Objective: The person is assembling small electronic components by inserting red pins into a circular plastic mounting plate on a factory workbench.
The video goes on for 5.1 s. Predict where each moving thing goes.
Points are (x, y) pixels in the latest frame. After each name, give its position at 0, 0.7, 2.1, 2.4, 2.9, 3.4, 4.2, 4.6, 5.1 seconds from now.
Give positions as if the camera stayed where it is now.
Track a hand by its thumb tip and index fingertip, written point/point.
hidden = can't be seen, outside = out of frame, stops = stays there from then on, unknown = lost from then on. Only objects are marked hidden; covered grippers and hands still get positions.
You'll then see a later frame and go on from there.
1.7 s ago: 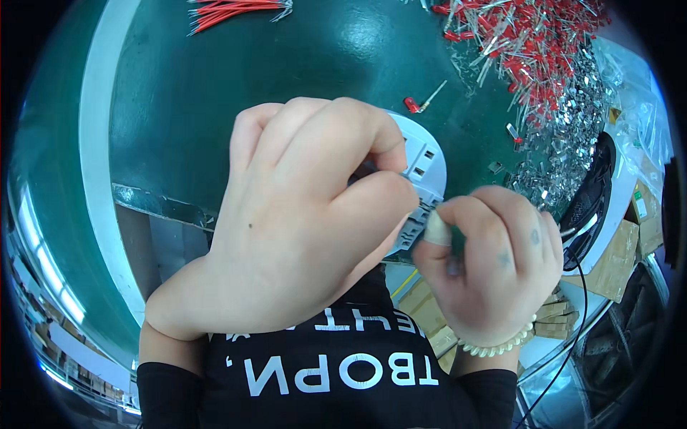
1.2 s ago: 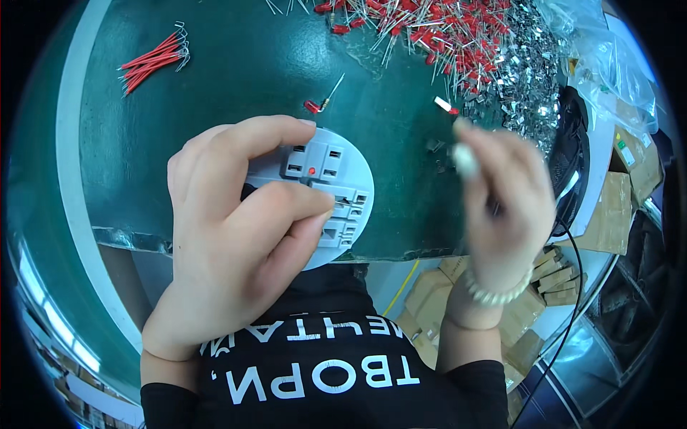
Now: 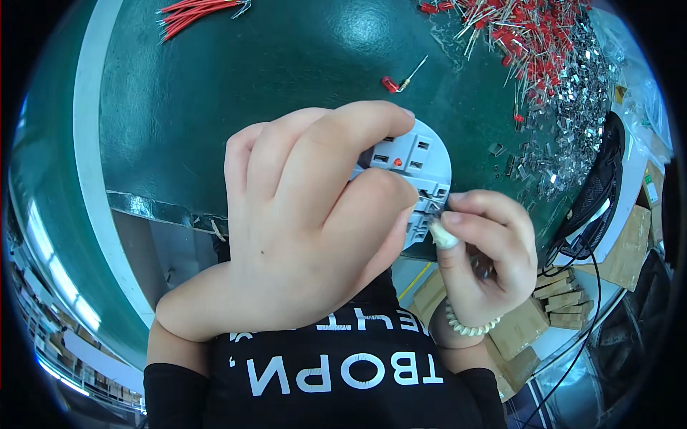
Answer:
round grey plastic mounting plate: (386, 184) (380, 183) (369, 179) (378, 188) (382, 200) (379, 182) (65, 303) stops
round grey plastic mounting plate: hidden hidden hidden (43, 115) (43, 115) (43, 115) (43, 115) (323, 214) (390, 208)
small screwdriver: (483, 266) (480, 270) (493, 270) (489, 263) (482, 249) (495, 238) (481, 265) (519, 270) (553, 234)
small metal clip: (436, 212) (438, 212) (433, 202) (438, 197) (435, 200) hidden hidden hidden hidden
left hand: (367, 205)/(394, 190) (369, 200)/(392, 195) (376, 209)/(394, 199) (372, 203)/(390, 196) (365, 196)/(385, 193) (374, 260)/(401, 198) (76, 215)/(20, 210) (294, 278)/(341, 175) (446, 46)/(480, 41)
right hand: (440, 229)/(451, 211) (433, 231)/(457, 223) (457, 233)/(455, 207) (454, 236)/(454, 217) (575, 382)/(526, 352) (607, 390)/(529, 357) (589, 353)/(539, 333) (572, 350)/(537, 332) (564, 322)/(536, 295)

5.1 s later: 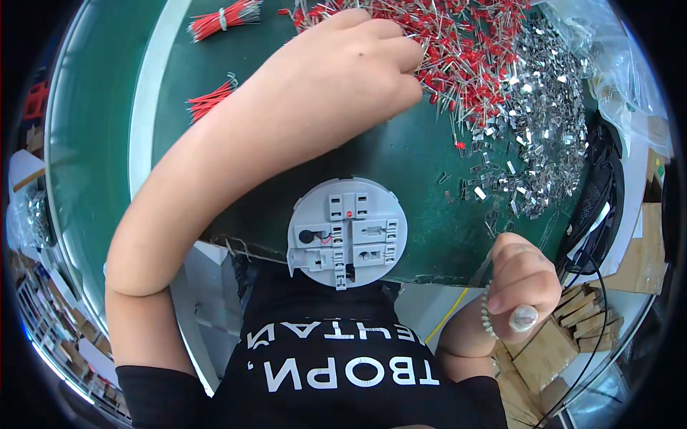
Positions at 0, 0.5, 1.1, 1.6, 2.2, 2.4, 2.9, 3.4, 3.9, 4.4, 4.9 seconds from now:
round grey plastic mounting plate: (348, 233) (348, 233) (348, 233) (348, 233) (348, 233) (348, 233) (355, 230) (358, 230) (364, 227) stops
small screwdriver: (498, 242) (515, 292) (473, 219) (497, 266) (482, 264) (429, 294) (469, 301) (471, 290) (461, 266) (460, 263) (463, 257)
small metal clip: hidden hidden (438, 185) (464, 191) (460, 224) (382, 249) (434, 257) (430, 250) (415, 229) stops
left hand: (375, 104)/(405, 91) (447, 141)/(456, 131) (439, 143)/(436, 129) (442, 134)/(437, 123) (419, 131)/(435, 134) (336, 244)/(352, 237) (347, 238)/(365, 235) (345, 239)/(363, 231) (351, 238)/(362, 232) (356, 238)/(369, 230) (356, 237)/(368, 229)
right hand: (515, 326)/(495, 304) (467, 291)/(478, 270) (466, 194)/(458, 182) (472, 221)/(471, 202) (452, 228)/(454, 206) (407, 255)/(391, 240) (426, 263)/(433, 253) (430, 257)/(435, 247) (434, 231)/(431, 219) (434, 229)/(421, 217) (435, 226)/(431, 218)

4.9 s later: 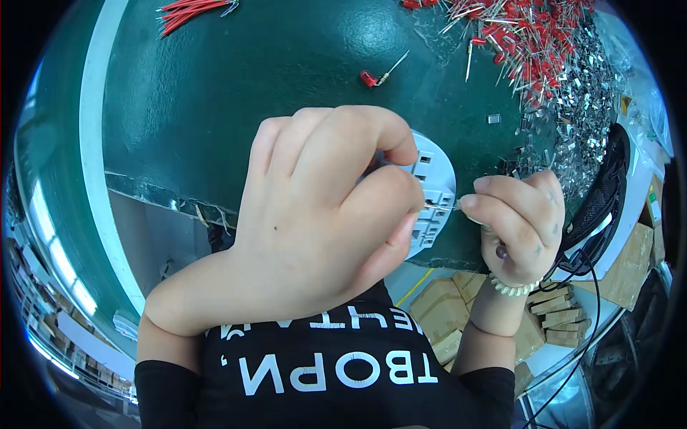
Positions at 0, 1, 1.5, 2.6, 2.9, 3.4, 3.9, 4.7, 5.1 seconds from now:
round grey plastic mounting plate: (390, 193) (389, 193) (390, 195) (396, 193) (395, 194) (390, 193) (388, 194) (389, 211) (396, 201)
small screwdriver: (501, 251) (517, 236) (525, 228) (479, 270) (481, 281) (475, 297) (497, 275) (488, 263) (483, 256)
small metal clip: (455, 206) (438, 203) (444, 200) hidden hidden hidden hidden hidden hidden
small metal clip: hidden hidden hidden (451, 218) (445, 220) (445, 217) (445, 213) (441, 203) (444, 211)
left hand: (376, 211)/(399, 204) (377, 215)/(402, 209) (373, 210)/(399, 206) (376, 207)/(400, 205) (378, 207)/(402, 201) (386, 210)/(408, 205) (389, 206)/(411, 202) (382, 202)/(402, 201) (378, 208)/(401, 203)
right hand: (469, 207)/(473, 199) (458, 248)/(444, 211) (498, 184)/(498, 145) (438, 234)/(463, 225) (441, 231)/(459, 229) (456, 259)/(457, 241) (464, 232)/(465, 211) (451, 258)/(448, 222) (584, 377)/(526, 354)

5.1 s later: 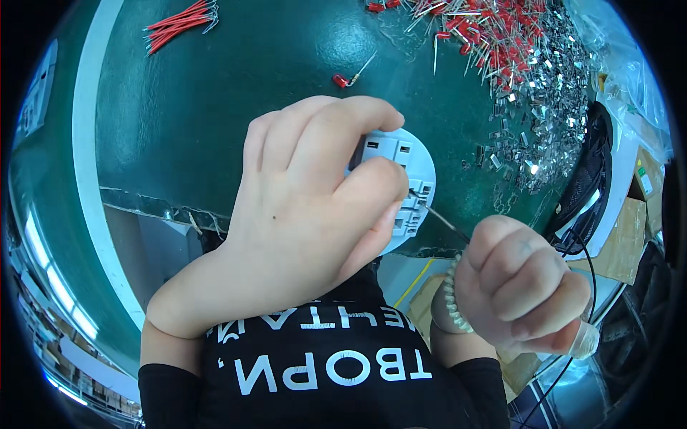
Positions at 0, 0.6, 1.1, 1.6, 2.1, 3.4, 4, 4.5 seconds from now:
round grey plastic mounting plate: (371, 191) (369, 184) (369, 190) (78, 306) hidden (107, 320) stops
round grey plastic mounting plate: hidden hidden hidden hidden (61, 185) (396, 200) (360, 187) (364, 183)
small screwdriver: (464, 237) (441, 225) (452, 214) (464, 249) (471, 273) (483, 228) (486, 261) (492, 262)
small metal clip: hidden hidden hidden hidden hidden (462, 179) (449, 213) (444, 205)
red LED with wire leads: hidden hidden hidden hidden hidden (346, 269) (396, 186) (403, 187)
left hand: (360, 203)/(380, 195) (360, 256)/(385, 201) (361, 253)/(391, 204) (156, 270)/(89, 255) (121, 205)/(44, 143) (336, 238)/(323, 218) (345, 196)/(365, 187) (352, 198)/(371, 189)
right hand: (584, 345)/(520, 329) (520, 399)/(469, 328) (591, 358)/(513, 311) (576, 364)/(551, 328) (527, 366)/(507, 330) (453, 185)/(464, 165) (447, 216)/(454, 204) (448, 211)/(453, 197)

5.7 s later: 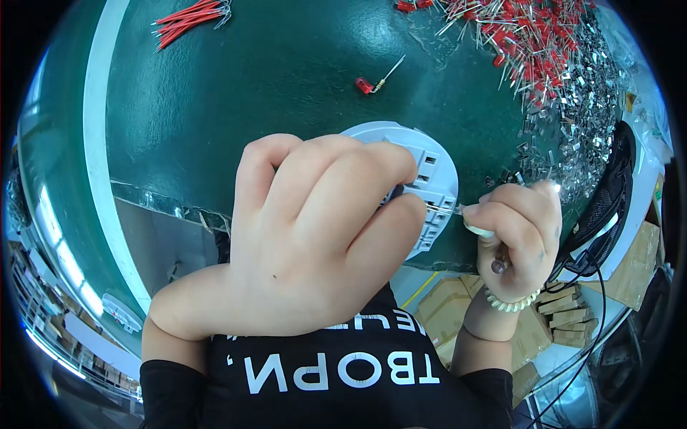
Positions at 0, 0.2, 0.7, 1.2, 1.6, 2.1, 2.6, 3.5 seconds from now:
small screwdriver: (500, 263) (501, 262) (490, 269) (511, 238) (522, 219) (475, 285) (487, 276) (476, 295)
small metal clip: (458, 209) (457, 209) (451, 210) (437, 207) (443, 204) hidden hidden hidden
small metal clip: hidden hidden hidden hidden (497, 169) (449, 228) (460, 223) (451, 219)
left hand: (372, 226)/(409, 208) (371, 227)/(412, 207) (371, 229)/(413, 209) (375, 209)/(401, 204) (369, 210)/(397, 205) (370, 217)/(406, 208) unknown
right hand: (469, 225)/(467, 205) (470, 223)/(464, 207) (465, 223)/(460, 204) (476, 231)/(466, 203) (506, 193)/(509, 170) (442, 246)/(447, 220) (449, 237)/(469, 227) (449, 243)/(464, 257)

